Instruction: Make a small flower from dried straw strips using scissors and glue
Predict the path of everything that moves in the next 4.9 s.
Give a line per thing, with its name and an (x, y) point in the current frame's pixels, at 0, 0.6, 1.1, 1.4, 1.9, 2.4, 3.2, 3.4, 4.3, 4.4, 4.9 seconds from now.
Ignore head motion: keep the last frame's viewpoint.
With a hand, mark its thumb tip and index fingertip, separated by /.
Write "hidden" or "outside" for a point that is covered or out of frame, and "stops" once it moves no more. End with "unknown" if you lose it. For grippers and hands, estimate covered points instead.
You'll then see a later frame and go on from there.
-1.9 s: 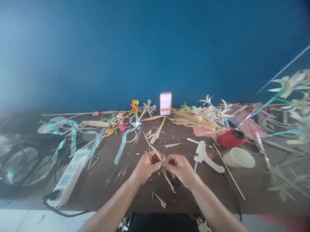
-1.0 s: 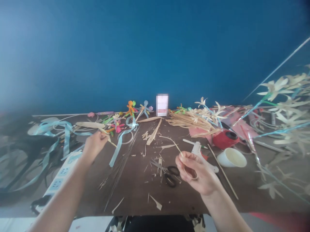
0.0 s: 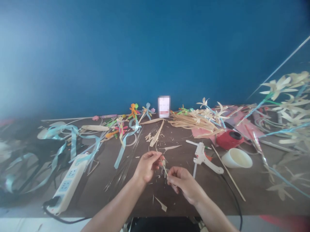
thin straw strands: (164, 167) (160, 168) (164, 166) (165, 163) (165, 160) (164, 162) (163, 163) (162, 163) (146, 152) (145, 152) (140, 151)
left hand: (160, 154)/(161, 156) (156, 152)/(156, 155) (162, 157)/(162, 160) (163, 157)/(164, 159) (167, 161)/(167, 160) (160, 155)/(162, 156) (160, 158)/(162, 159) (160, 157)/(162, 158) (148, 152)/(147, 152) (146, 152)/(145, 151) (142, 151)/(141, 152)
right hand: (167, 177)/(170, 180) (176, 172)/(173, 171) (169, 174)/(167, 177) (169, 167)/(171, 176) (168, 166)/(168, 174) (168, 168)/(170, 170) (165, 166)/(166, 172) (164, 168)/(167, 175) (177, 175)/(177, 173) (181, 179)/(179, 175) (175, 177)/(176, 178)

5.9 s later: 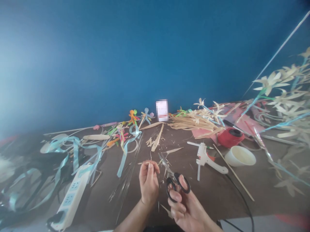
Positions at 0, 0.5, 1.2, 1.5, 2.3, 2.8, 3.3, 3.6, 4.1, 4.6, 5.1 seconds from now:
black-handled scissors: (173, 177) (175, 180) hidden hidden (176, 191) (176, 191) (176, 191) (174, 187) (171, 181) (179, 173) (180, 182)
thin straw strands: (150, 163) (146, 160) (160, 168) (161, 167) (162, 167) (163, 164) (162, 168) (163, 169) (155, 181) (155, 180) (156, 178)
left hand: (153, 165)/(155, 168) (146, 159)/(145, 159) (158, 161)/(160, 161) (159, 163)/(162, 162) (156, 161)/(157, 164) (165, 167)/(166, 161) (159, 161)/(163, 162) (159, 162)/(163, 162) (155, 169)/(159, 174) (156, 169)/(160, 176) (158, 171)/(162, 177)
right hand: (181, 178)/(171, 189) (184, 188)/(182, 185) (165, 175)/(162, 169) (163, 175)/(159, 176) (165, 169)/(164, 174) (166, 167)/(168, 175) (166, 171)/(168, 180) (166, 174)/(169, 186) (181, 186)/(177, 178) (185, 179)/(184, 178) (181, 189)/(186, 187)

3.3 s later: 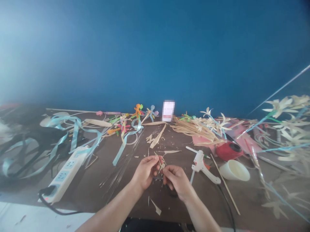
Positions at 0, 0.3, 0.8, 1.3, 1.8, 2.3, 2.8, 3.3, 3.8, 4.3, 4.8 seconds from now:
black-handled scissors: (170, 189) (168, 184) (165, 179) (174, 173) (175, 181) (176, 184) (166, 178) stops
thin straw strands: (161, 164) (161, 166) (153, 175) (152, 174) (153, 173) (152, 174) (156, 166) (161, 156) (163, 149) (162, 143) (164, 154)
short pointed straw piece: (171, 152) (171, 152) (171, 152) (171, 152) (171, 152) (171, 152) (171, 152) (171, 152) (171, 152) (170, 148) (176, 146)
left hand: (159, 157)/(162, 159) (159, 158)/(162, 159) (155, 163)/(158, 169) (156, 163)/(158, 171) (157, 166)/(160, 172) (155, 167)/(157, 175) (155, 154)/(158, 157) (159, 146)/(162, 146) (160, 142)/(161, 143) (163, 146)/(163, 144) (166, 153)/(172, 150)
right hand: (164, 168)/(164, 177) (163, 171)/(164, 182) (174, 186)/(171, 178) (179, 180)/(178, 179) (175, 188)/(180, 186) (174, 189)/(178, 187) (171, 185)/(170, 179) (167, 164)/(168, 164) (170, 156)/(168, 162) (172, 148)/(169, 151) (172, 156)/(170, 160)

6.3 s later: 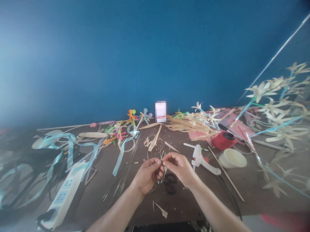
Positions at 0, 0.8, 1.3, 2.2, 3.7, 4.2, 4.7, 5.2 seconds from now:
thin straw strands: (162, 162) (164, 161) (163, 161) (166, 161) (168, 162) (167, 160) (169, 161) (169, 159)
left hand: (162, 161)/(161, 164) (163, 163)/(162, 167) (162, 161)/(163, 165) (166, 163)/(165, 169) (168, 164)/(167, 169) (166, 161)/(169, 166) (169, 166)/(168, 169) (171, 168)/(171, 164)
right hand: (164, 161)/(164, 162) (170, 157)/(172, 165) (167, 163)/(166, 162) (168, 156)/(165, 158) (168, 153)/(175, 160) (168, 156)/(172, 161) (167, 151)/(175, 157) (169, 148)/(176, 156)

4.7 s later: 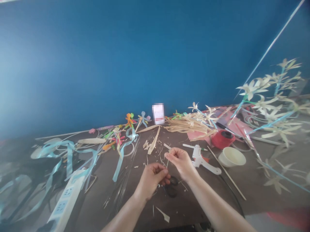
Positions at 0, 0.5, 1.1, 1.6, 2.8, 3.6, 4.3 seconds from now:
thin straw strands: (168, 164) (168, 161) (168, 163) (167, 163) (161, 158) (166, 162) (162, 161)
left hand: (168, 169)/(167, 172) (170, 170)/(170, 166) (170, 166)/(172, 171) (169, 168)/(170, 169) (163, 163)/(164, 164) (167, 166)/(168, 167) (163, 162)/(164, 160)
right hand: (165, 153)/(173, 159) (167, 151)/(174, 158) (166, 153)/(172, 159) (167, 158)/(171, 161) (177, 149)/(178, 153) (167, 152)/(169, 155) (165, 163)/(163, 165)

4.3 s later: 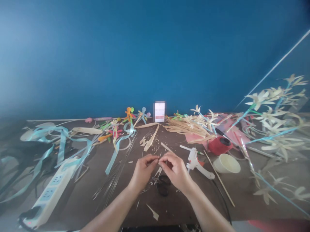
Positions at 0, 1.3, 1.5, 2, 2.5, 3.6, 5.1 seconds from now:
thin straw strands: (158, 160) (160, 160) (160, 160) (160, 160) (159, 160) (160, 162) (163, 164)
left hand: (159, 160)/(161, 159) (160, 162)/(160, 160) (159, 162)/(159, 161) (160, 161)/(160, 164) (159, 162)/(159, 162) (160, 163)/(159, 167) (161, 167)/(162, 167)
right hand: (162, 162)/(160, 164) (161, 161)/(161, 165) (162, 162)/(160, 165) (163, 162)/(162, 165) (164, 164)/(160, 164) (164, 164)/(163, 167) (167, 159)/(169, 163)

